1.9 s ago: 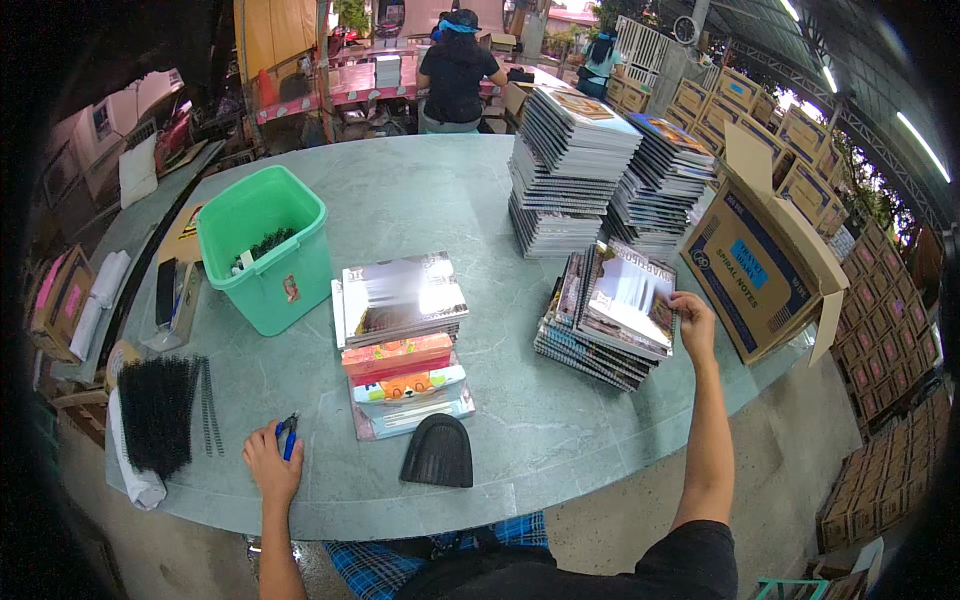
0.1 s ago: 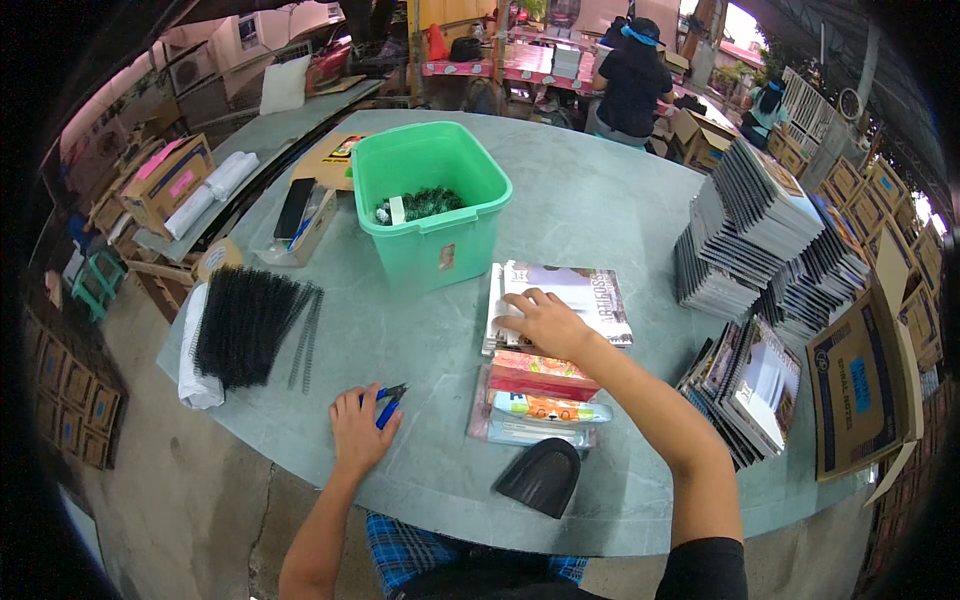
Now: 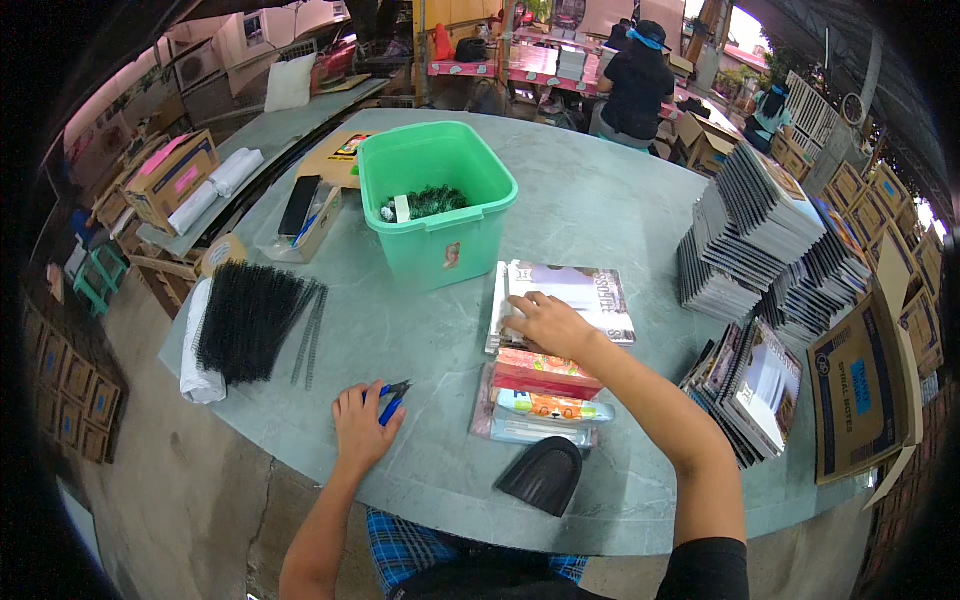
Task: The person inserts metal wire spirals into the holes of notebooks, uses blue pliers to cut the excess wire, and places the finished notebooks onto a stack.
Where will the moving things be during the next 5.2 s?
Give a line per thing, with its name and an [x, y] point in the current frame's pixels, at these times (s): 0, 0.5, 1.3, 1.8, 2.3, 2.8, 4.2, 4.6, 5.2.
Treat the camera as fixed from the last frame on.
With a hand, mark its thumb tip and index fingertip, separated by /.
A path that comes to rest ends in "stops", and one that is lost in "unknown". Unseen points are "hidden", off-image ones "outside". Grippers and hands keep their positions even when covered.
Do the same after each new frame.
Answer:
blue-handled pliers: [394, 396] [375, 413] stops
bunch of unbound notebooks: [561, 304] [574, 316] [551, 354] [558, 367] [556, 371] [540, 363] [545, 357] stops
black wire spiral: [314, 342] [314, 342] [314, 342] [314, 342] [314, 342] [308, 338] [399, 404] [415, 377] [376, 448]
left hand: [401, 413]/[377, 385] [425, 393]/[404, 346] [505, 363]/[495, 331] [497, 342]/[491, 320] [493, 338]/[499, 337] [310, 366]/[300, 367] [417, 319]/[431, 327] [434, 372]/[427, 358] [444, 410]/[424, 355]
right hand: [525, 339]/[509, 322] [533, 330]/[504, 308] [613, 376]/[616, 358] [610, 383]/[633, 336] [632, 355]/[631, 341] [624, 341]/[614, 338] [522, 353]/[535, 323] [506, 406]/[493, 395] [468, 379]/[481, 369]

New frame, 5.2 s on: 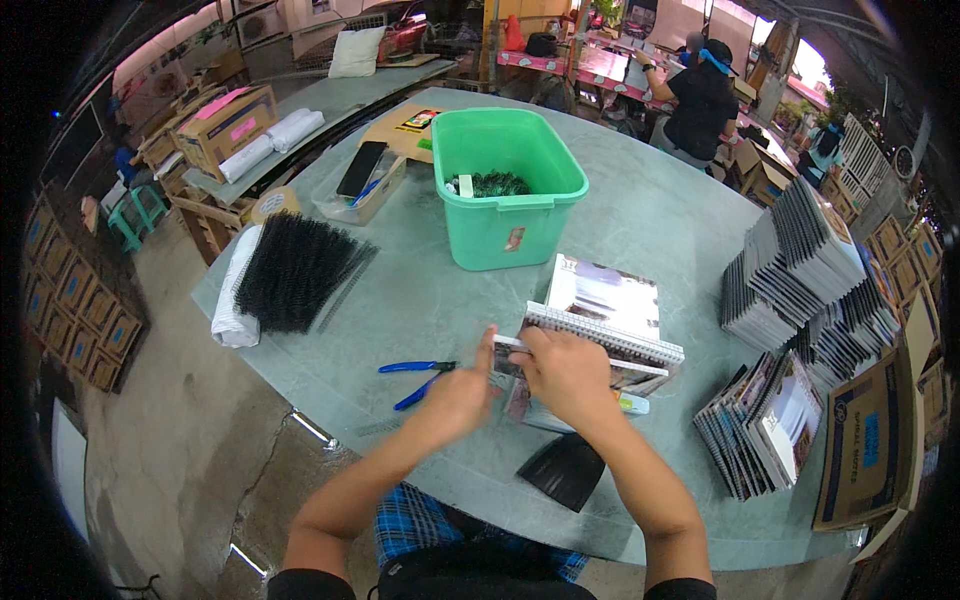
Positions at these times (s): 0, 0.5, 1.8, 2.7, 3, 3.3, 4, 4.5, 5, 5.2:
bunch of unbound notebooks: [603, 340] [603, 340] [603, 340] [608, 339] [645, 368] [673, 460] [639, 331] [592, 362] [594, 354] [578, 355]
black wire spiral: [413, 414] [455, 354] hidden hidden hidden hidden hidden hidden [439, 405] hidden
left hand: [488, 387]/[477, 329] [472, 368]/[472, 346] [504, 395]/[494, 334] [554, 283]/[548, 265] [643, 374]/[636, 330] [606, 417]/[620, 359] [594, 306]/[590, 275] [523, 382]/[526, 358] [506, 349]/[502, 340] [498, 289]/[507, 303]
right hand: [522, 358]/[536, 351] [500, 351]/[523, 342] [533, 345]/[533, 327] [681, 342]/[681, 312] [696, 329]/[677, 314] [661, 351]/[612, 338] [659, 374]/[669, 347] [640, 396]/[645, 387] [670, 342]/[664, 345] [666, 338]/[651, 350]

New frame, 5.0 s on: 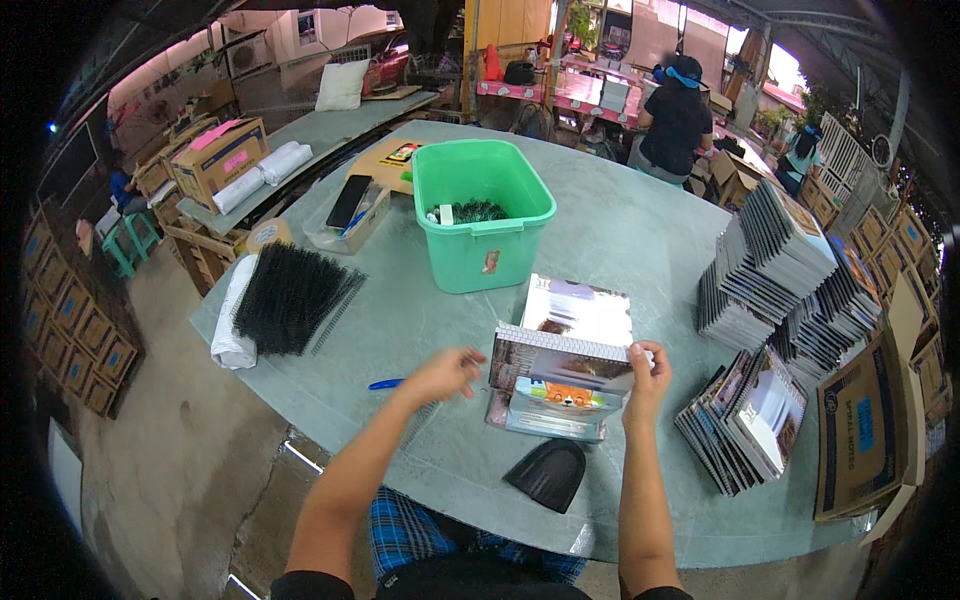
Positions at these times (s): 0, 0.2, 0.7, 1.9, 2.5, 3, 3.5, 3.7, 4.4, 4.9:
black rubber pad: [547, 474] [547, 474] [547, 474] [547, 474] [547, 474] [549, 480] [467, 365] [475, 409] [491, 364] [508, 352]
notebook with waterfall cover: hidden hidden hidden [561, 369] [552, 368] [565, 371] [545, 367] [521, 369] [531, 364] [552, 366]
black wire spiral: [423, 420] hidden hidden [462, 354] [441, 349] [432, 350] [388, 340] [413, 357] [418, 346] [449, 335]
left hand: [484, 364]/[479, 357] [472, 309]/[482, 322] [483, 321]/[491, 348] [481, 348]/[480, 343] [463, 350]/[459, 344] [540, 473]/[540, 439] [455, 369]/[464, 338] [458, 383]/[478, 359] [483, 363]/[490, 339] [507, 369]/[514, 346]
right hand: [637, 346]/[632, 349] [633, 342]/[620, 355] [622, 342]/[633, 335] [505, 348]/[504, 341] [488, 347]/[495, 343] [481, 359]/[484, 333] [566, 370]/[572, 369] [548, 369]/[553, 371] [552, 367]/[550, 358] [594, 372]/[589, 366]

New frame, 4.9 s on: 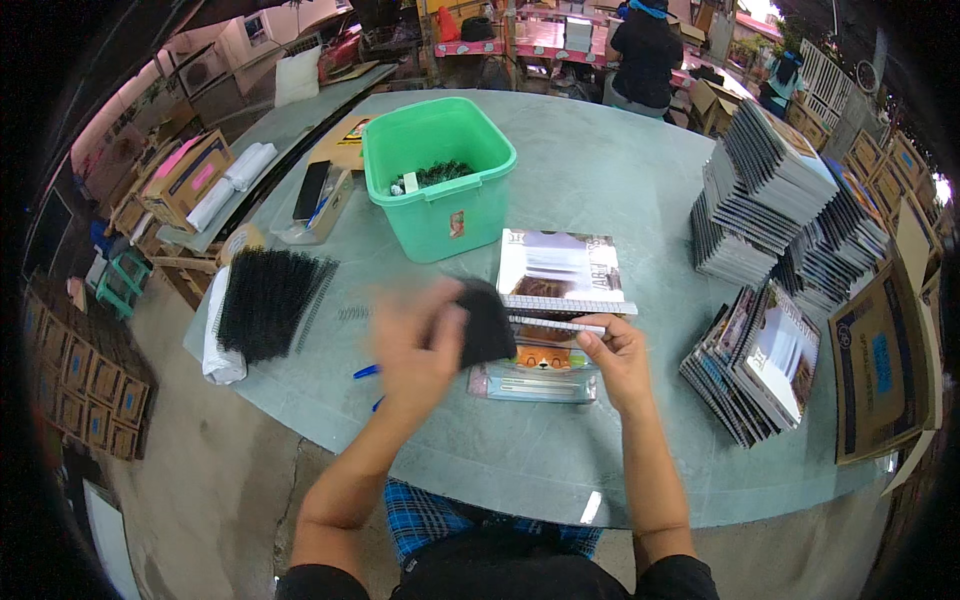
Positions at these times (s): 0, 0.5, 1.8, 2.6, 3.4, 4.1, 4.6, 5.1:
blue-handled pliers: [370, 378] [370, 378] [370, 378] [370, 378] [407, 345] [408, 365] [414, 375] [399, 361]
black rubber pad: [477, 322] [492, 312] [548, 443] stops
notebook with waterfall cover: [531, 330] [540, 328] [509, 340] [520, 341] [501, 328] [503, 332] [510, 336] [515, 358]
black wire spiral: [413, 313] hidden [494, 329] [505, 329] [477, 299] [494, 308] [508, 325] [501, 350]
left hand: [479, 341]/[482, 316] [496, 320]/[492, 294] [557, 356]/[557, 332] [515, 398]/[518, 367] [424, 364]/[431, 342] [423, 356]/[445, 359] [430, 380]/[436, 367] [407, 375]/[388, 348]
right hand: [577, 332]/[572, 325] [595, 322]/[568, 323] [572, 348]/[570, 334] [589, 354]/[591, 333] [439, 317]/[417, 300] [440, 312]/[431, 286] [425, 222]/[424, 196] [511, 366]/[502, 330]

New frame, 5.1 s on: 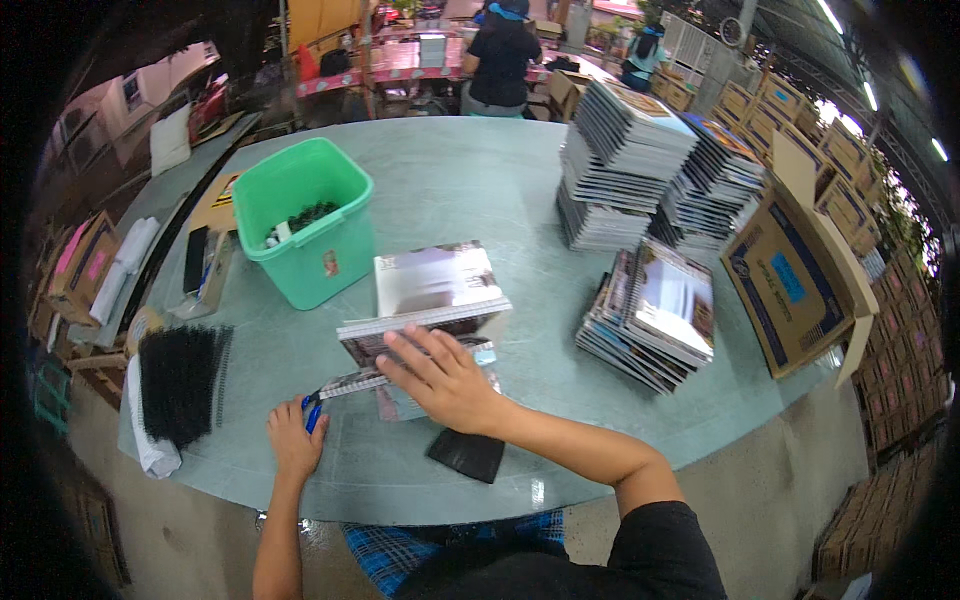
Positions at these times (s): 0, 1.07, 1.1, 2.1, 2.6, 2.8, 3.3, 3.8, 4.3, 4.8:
blue-handled pliers: [312, 408] [316, 401] [317, 400] [277, 419] stops
black rubber pad: [468, 451] [468, 451] [468, 451] [468, 451] [468, 451] [468, 451] [468, 451] [468, 451] [330, 378] [317, 385]
notebook with waterfall cover: [413, 376] [675, 303] [673, 301] hidden hidden hidden hidden hidden hidden hidden
notebook with waterfall cover: hidden hidden hidden [424, 363] [415, 354] [414, 353] [414, 353] [412, 346] [410, 347] [403, 360]
black wire spiral: [398, 372] [713, 311] [711, 309] hidden hidden hidden hidden hidden hidden hidden
black wire spiral: hidden hidden hidden [218, 407] [329, 383] [333, 363] [318, 370] [265, 398] [276, 377] [307, 374]
left hand: [324, 420]/[300, 399] [321, 416]/[294, 397] [321, 416]/[294, 397] [228, 372]/[226, 359] [343, 376]/[336, 369] [339, 372]/[331, 365] [329, 383]/[325, 371] [331, 363]/[313, 349] [378, 416]/[372, 383] [318, 397]/[311, 370]
right hand: [410, 385]/[390, 353] [632, 256]/[655, 249] [630, 254]/[653, 246] [391, 389]/[371, 382] [362, 357]/[354, 343] [359, 359]/[354, 347] [363, 363]/[356, 349] [352, 352]/[345, 334] [421, 347]/[425, 337] [406, 357]/[416, 354]

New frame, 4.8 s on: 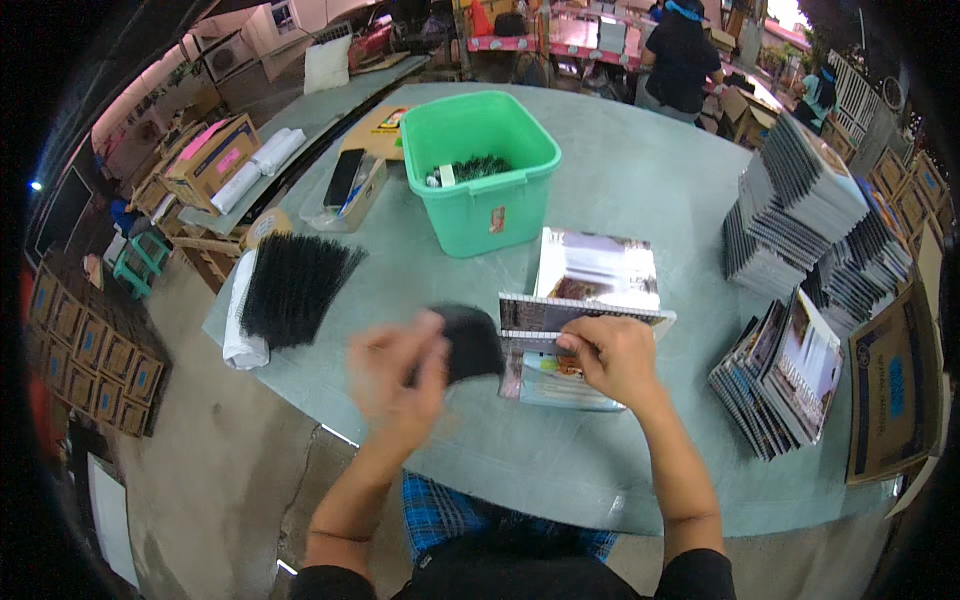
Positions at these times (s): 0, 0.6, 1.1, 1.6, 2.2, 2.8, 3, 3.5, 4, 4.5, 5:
black rubber pad: [462, 345] [513, 350] [512, 436] [495, 436] [503, 433] [470, 340] [506, 361] [538, 376] [565, 390] [598, 402] [581, 447]
notebook with waterfall cover: [552, 342] [556, 334] [540, 338] [551, 346] [527, 350] [554, 343] [555, 343] [561, 340] [549, 335] [533, 341] [550, 343]
black wire spiral: [450, 328] [445, 319] [447, 311] [404, 357] [421, 348] [520, 334] [536, 335] [494, 319] [516, 322] [519, 327] [535, 333]
left hand: [453, 354]/[458, 326] [489, 341]/[488, 307] [510, 422]/[516, 396] [496, 359]/[496, 344] [486, 406]/[480, 388] [468, 347]/[472, 320] [470, 342]/[477, 317] [520, 353]/[529, 331] [541, 356]/[552, 334] [579, 352]/[591, 330] [581, 376]/[578, 355]
right hand: [557, 341]/[567, 340] [571, 334]/[578, 331] [517, 339]/[527, 325] [511, 344]/[519, 333] [507, 342]/[505, 330] [586, 343]/[587, 335] [585, 342]/[585, 336] [606, 348]/[606, 335] [604, 345]/[598, 334] [637, 332]/[597, 333] [610, 353]/[604, 336]

